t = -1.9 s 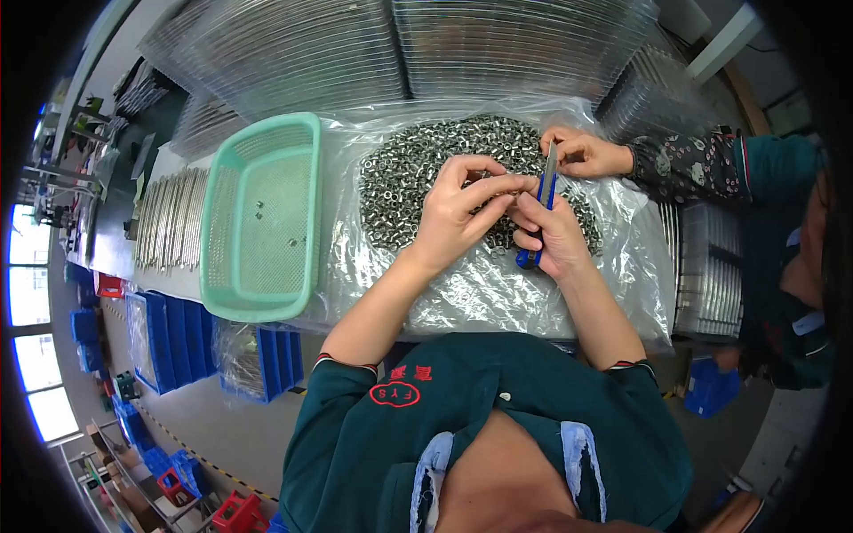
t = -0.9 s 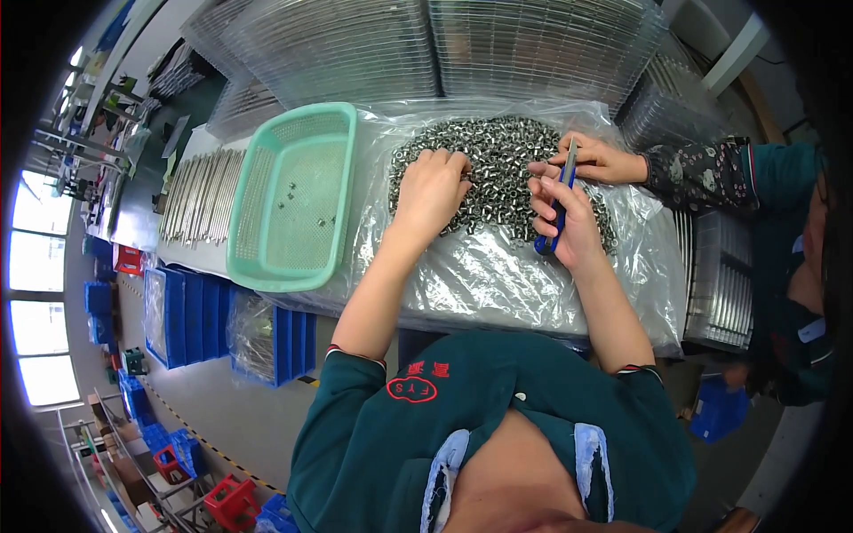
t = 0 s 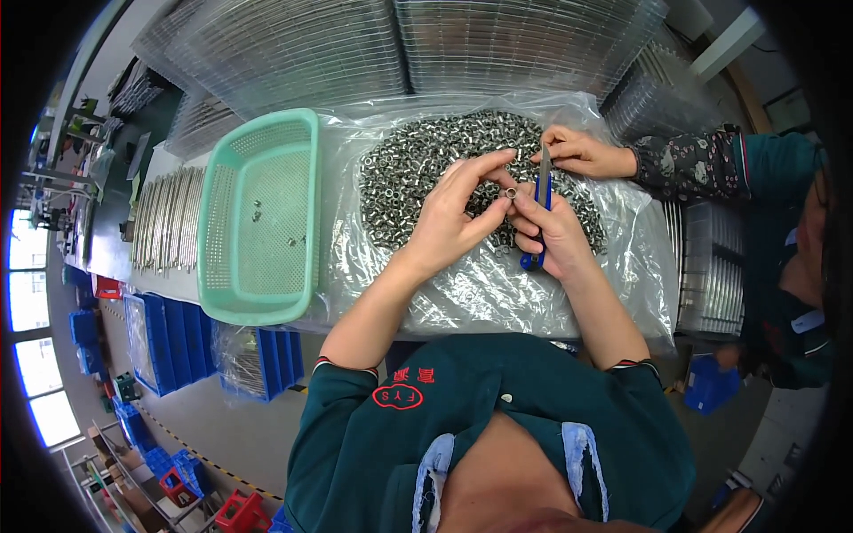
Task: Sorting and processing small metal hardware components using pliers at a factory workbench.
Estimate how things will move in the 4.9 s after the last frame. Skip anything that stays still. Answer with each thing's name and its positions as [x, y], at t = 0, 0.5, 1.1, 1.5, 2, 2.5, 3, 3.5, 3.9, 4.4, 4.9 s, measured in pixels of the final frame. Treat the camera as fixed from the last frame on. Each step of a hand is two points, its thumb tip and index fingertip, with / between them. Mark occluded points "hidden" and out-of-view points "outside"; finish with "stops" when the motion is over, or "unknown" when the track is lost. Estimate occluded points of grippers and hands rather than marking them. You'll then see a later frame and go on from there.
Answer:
small metal nut: [510, 193] [514, 195] [514, 196] [515, 194] [515, 195] [513, 194] [511, 190] [257, 195] [281, 195] stops
left hand: [502, 204]/[507, 152] [511, 208]/[512, 181] [509, 204]/[513, 182] [508, 205]/[508, 185] [511, 205]/[506, 186] [505, 201]/[506, 184] [502, 198]/[504, 174] [264, 204]/[246, 194] [443, 183]/[438, 171] [503, 204]/[500, 186] [504, 206]/[507, 189]

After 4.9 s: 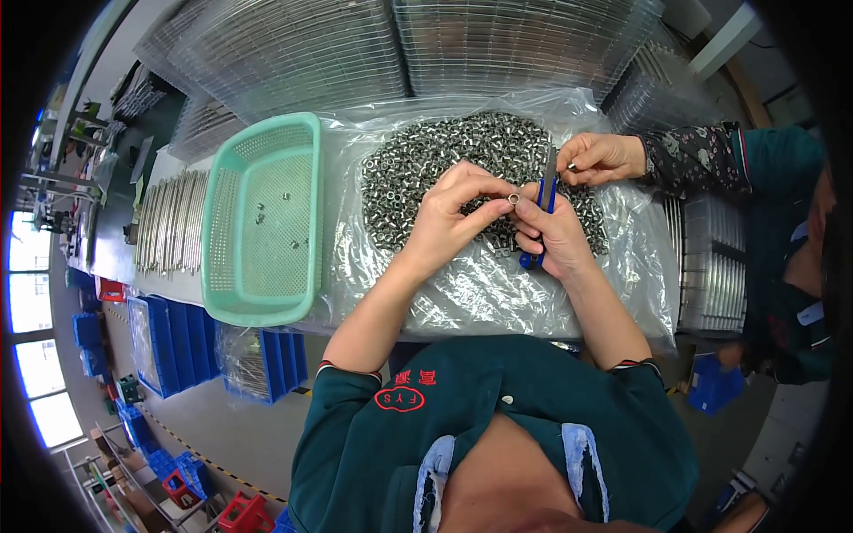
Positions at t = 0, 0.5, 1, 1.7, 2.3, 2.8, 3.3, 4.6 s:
blue utility knife: [544, 205] [545, 205] [546, 207] [536, 205] [533, 222] [528, 222] [508, 265] [554, 193]
small metal nut: [513, 199] [515, 199] [511, 197] hidden hidden hidden hidden [488, 274]
small metal nut: [572, 167] [572, 167] [572, 167] [572, 167] [567, 189] [462, 164] [449, 157] [472, 176]
left hand: [504, 206]/[507, 190] [506, 205]/[505, 188] [506, 206]/[502, 178] [544, 224]/[549, 207] [552, 195]/[559, 177] [454, 165]/[461, 149] [449, 164]/[448, 145] [466, 176]/[482, 170]
right hand: [521, 199]/[515, 201] [519, 200]/[508, 195] [517, 199]/[498, 191] [515, 195]/[509, 203] [516, 190]/[511, 194] [502, 235]/[509, 225] [493, 271]/[497, 248] [543, 186]/[536, 165]

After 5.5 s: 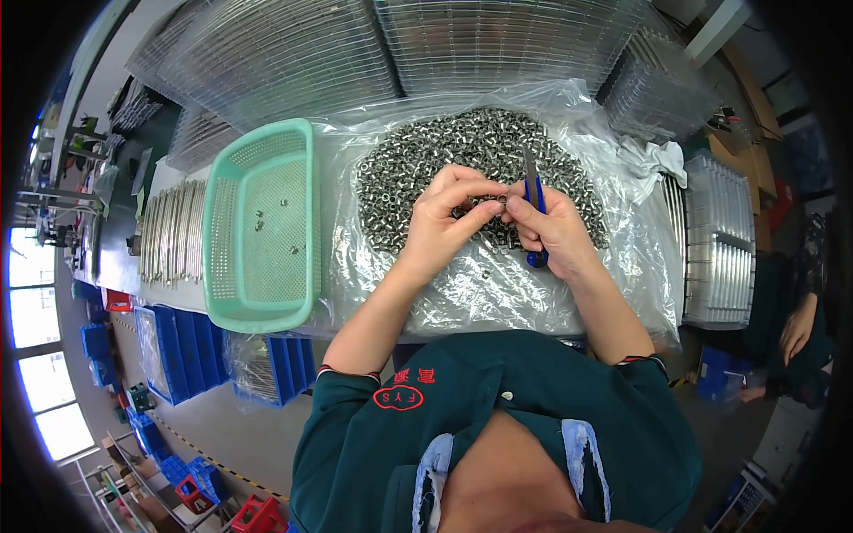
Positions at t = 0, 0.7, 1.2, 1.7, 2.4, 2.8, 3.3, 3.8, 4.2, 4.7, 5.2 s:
blue utility knife: [534, 205] [536, 206] [536, 204] [536, 203] [535, 202] [536, 201] [544, 188] [534, 195] [531, 196] [540, 186] [531, 205]
small metal nut: [504, 200] [505, 199] [506, 199] [503, 199] [504, 199] [504, 197] [487, 182] [479, 176] [481, 181] [471, 178] [499, 196]
left hand: [497, 207]/[501, 188] [499, 208]/[500, 189] [499, 210]/[498, 189] [498, 208]/[493, 190] [499, 209]/[497, 192] [497, 206]/[499, 190] [481, 187]/[490, 173] [472, 181]/[477, 164] [474, 184]/[477, 173] [462, 176]/[479, 170] [492, 203]/[491, 168]
right hand: [513, 198]/[505, 197] [510, 199]/[503, 196] [514, 198]/[505, 196] [509, 202]/[502, 196] [509, 203]/[508, 204] [513, 195]/[510, 205] [537, 177]/[524, 181] [523, 198]/[523, 178] [522, 200]/[522, 178] [529, 188]/[525, 168] [508, 199]/[498, 200]

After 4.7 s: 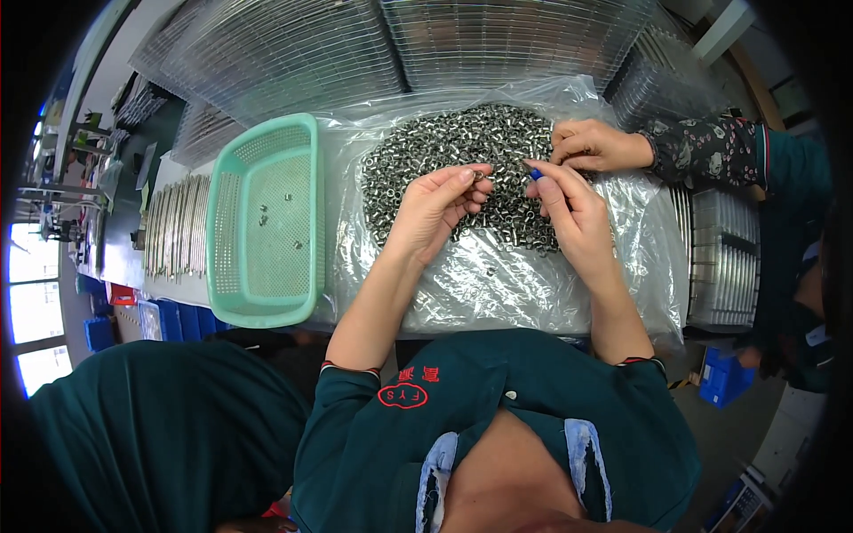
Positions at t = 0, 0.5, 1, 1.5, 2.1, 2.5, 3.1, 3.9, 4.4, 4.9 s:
blue utility knife: [546, 184] [537, 203] [539, 206] [537, 207] [551, 193] [552, 188] [547, 184] [543, 202] stops
small metal nut: [477, 175] [505, 193] [509, 197] [510, 193] [478, 291] [471, 285] [461, 277] [517, 187] stops
left hand: [469, 172]/[486, 167] [498, 200]/[498, 165] [504, 208]/[499, 162] [503, 202]/[502, 184] [470, 300]/[469, 286] [317, 310]/[312, 300] [459, 284]/[454, 274] [511, 194]/[514, 175] [507, 199]/[509, 180] [510, 200]/[510, 182]
right hand: [536, 186]/[532, 165] [515, 196]/[504, 198] [520, 193]/[504, 198] [520, 190]/[510, 202] [545, 163]/[521, 170] [544, 154]/[522, 160] [537, 154]/[515, 157] [529, 183]/[517, 192] [523, 191]/[513, 198] [525, 188]/[516, 192]

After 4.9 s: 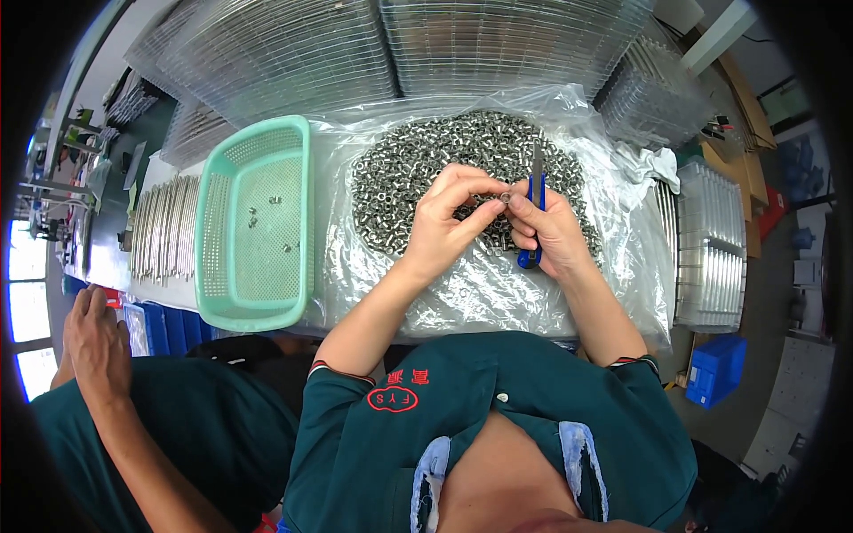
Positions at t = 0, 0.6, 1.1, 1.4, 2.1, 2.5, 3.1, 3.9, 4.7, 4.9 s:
small metal nut: [505, 197] [505, 196] [506, 196] [509, 198] [507, 196] [503, 195] [503, 193] [504, 196] [484, 177] [478, 173]
left hand: [500, 205]/[500, 187] [500, 207]/[500, 189] [501, 207]/[500, 182] [501, 210]/[501, 189] [501, 207]/[502, 184] [499, 203]/[497, 189] [495, 201]/[499, 188] [498, 202]/[502, 188] [484, 185]/[487, 164] [477, 181]/[480, 164]
right hand: [516, 193]/[506, 197] [513, 194]/[501, 200] [515, 194]/[494, 200] [515, 195]/[503, 196] [514, 193]/[500, 192] [509, 199]/[498, 183] [510, 200]/[503, 180] [512, 200]/[512, 195] [542, 176]/[519, 172] [524, 191]/[518, 169]

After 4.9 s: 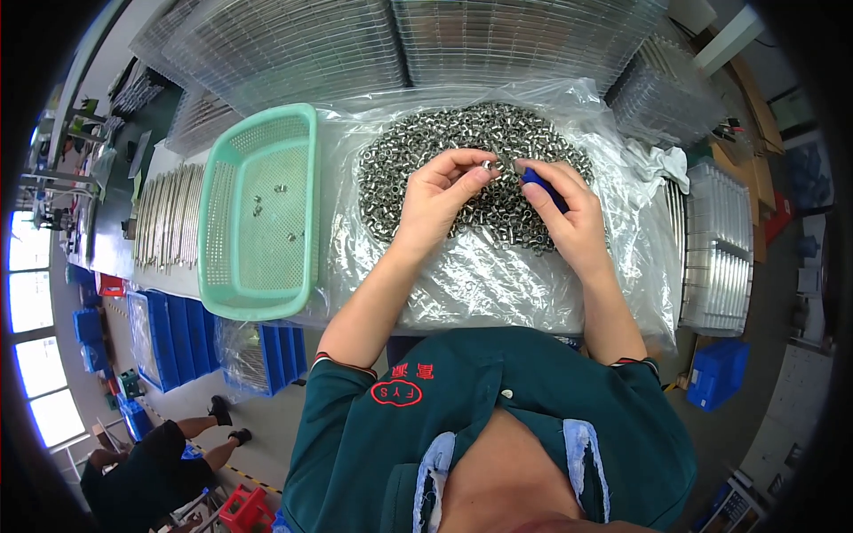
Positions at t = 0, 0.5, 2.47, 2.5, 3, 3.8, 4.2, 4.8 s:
blue utility knife: [542, 189] [537, 192] [574, 176] [575, 173] [578, 168] [540, 199] stops
small metal nut: [486, 165] [490, 166] [464, 148] [456, 146] [257, 203] hidden hidden hidden
left hand: [485, 173]/[489, 156] [482, 170]/[488, 156] [458, 150]/[467, 138] [450, 151]/[457, 138] [281, 195]/[270, 178] [503, 184]/[500, 171] [505, 196]/[506, 179] [507, 199]/[504, 183]
right hand: [533, 184]/[527, 163] [528, 194]/[525, 169] [567, 168]/[558, 142] [577, 162]/[562, 139] [596, 143]/[569, 128] [520, 187]/[503, 183] [521, 189]/[512, 197] [520, 190]/[513, 193]

